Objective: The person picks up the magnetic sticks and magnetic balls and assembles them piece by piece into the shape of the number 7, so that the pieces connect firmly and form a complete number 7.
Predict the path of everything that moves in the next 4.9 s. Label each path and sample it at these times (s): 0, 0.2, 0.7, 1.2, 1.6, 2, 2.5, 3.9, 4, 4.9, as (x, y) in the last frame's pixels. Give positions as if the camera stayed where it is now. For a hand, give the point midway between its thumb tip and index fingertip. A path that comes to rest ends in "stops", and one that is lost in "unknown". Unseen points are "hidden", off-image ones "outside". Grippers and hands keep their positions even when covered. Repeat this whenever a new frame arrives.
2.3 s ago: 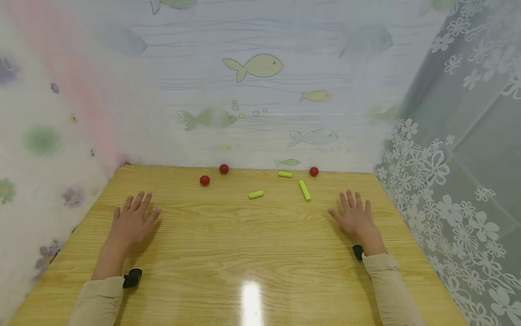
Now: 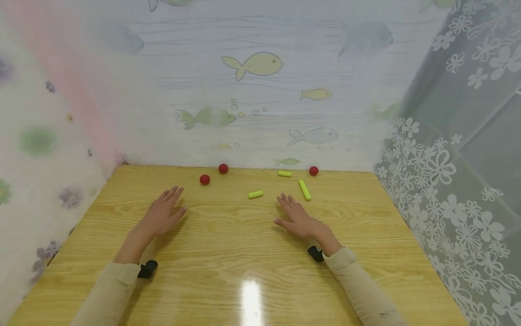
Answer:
red magnetic ball: (204, 180) (204, 180) (204, 180) (204, 180) (204, 180) (204, 180) (205, 186) (213, 198) stops
left hand: (183, 198) (187, 194) (189, 185) (191, 181) (193, 178) (200, 177) (203, 184) (211, 196) stops
right hand: (274, 208) (269, 206) (260, 198) (261, 191) (261, 190) (258, 190) (260, 196) stops

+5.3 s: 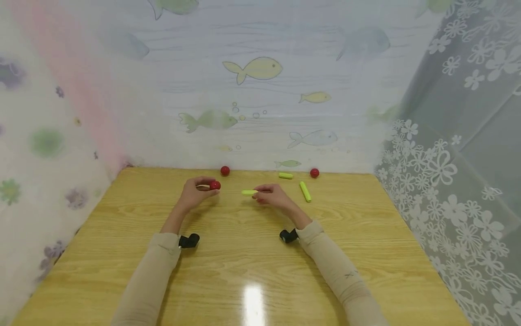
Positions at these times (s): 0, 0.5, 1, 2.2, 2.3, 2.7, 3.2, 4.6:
red magnetic ball: (215, 186) (221, 184) (224, 189) (228, 193) (228, 193) (229, 194) (229, 197) (227, 199)
short yellow-green magnetic stick: (250, 192) (244, 186) (243, 190) (243, 194) (243, 194) (244, 195) (243, 197) (241, 198)
left hand: (215, 185) (222, 184) (224, 189) (227, 194) (228, 194) (229, 195) (229, 198) (226, 199)
right hand: (252, 193) (246, 188) (245, 191) (245, 194) (245, 194) (247, 195) (247, 197) (263, 190)

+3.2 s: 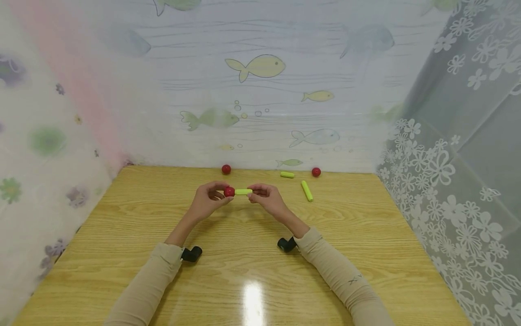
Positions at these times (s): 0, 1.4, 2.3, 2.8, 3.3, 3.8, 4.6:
right hand: (247, 192) (263, 186) (299, 173) (310, 169) (319, 168) (314, 170) (313, 172)

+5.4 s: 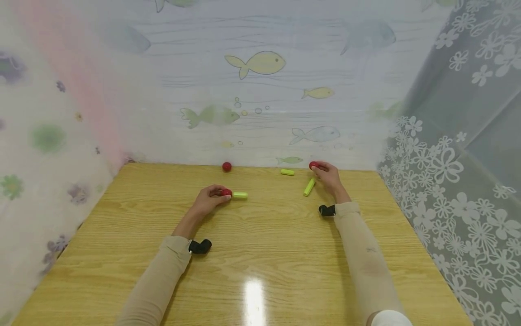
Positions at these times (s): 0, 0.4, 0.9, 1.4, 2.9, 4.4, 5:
red magnetic ball: (313, 166) (307, 167) (295, 173) (284, 185) (264, 197) (257, 200) (257, 198)
right hand: (311, 165) (304, 167) (291, 173) (280, 184) (261, 197) (254, 200) (254, 198)

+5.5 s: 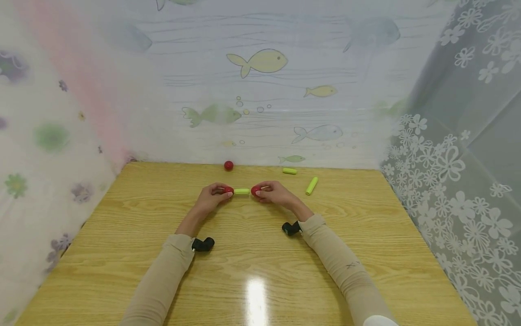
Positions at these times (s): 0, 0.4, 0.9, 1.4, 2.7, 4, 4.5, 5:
red magnetic ball: (229, 191) (229, 191) (229, 195) (231, 201) stops
short yellow-green magnetic stick: (242, 191) (241, 191) (242, 196) (244, 202) stops
right hand: (254, 191) (252, 191) (253, 195) (255, 200) (256, 199) (262, 195) (280, 182) (304, 180)

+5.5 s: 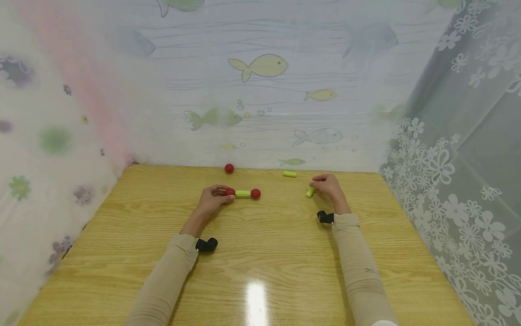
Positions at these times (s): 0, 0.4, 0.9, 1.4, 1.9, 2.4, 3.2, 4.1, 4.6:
long yellow-green magnetic stick: (311, 191) (311, 189) (311, 188) (312, 189) (311, 188) (312, 189) (312, 189) (304, 202) (297, 204)
right hand: (309, 181) (311, 184) (311, 185) (312, 185) (311, 186) (311, 187) (311, 188) (302, 199) (296, 203)

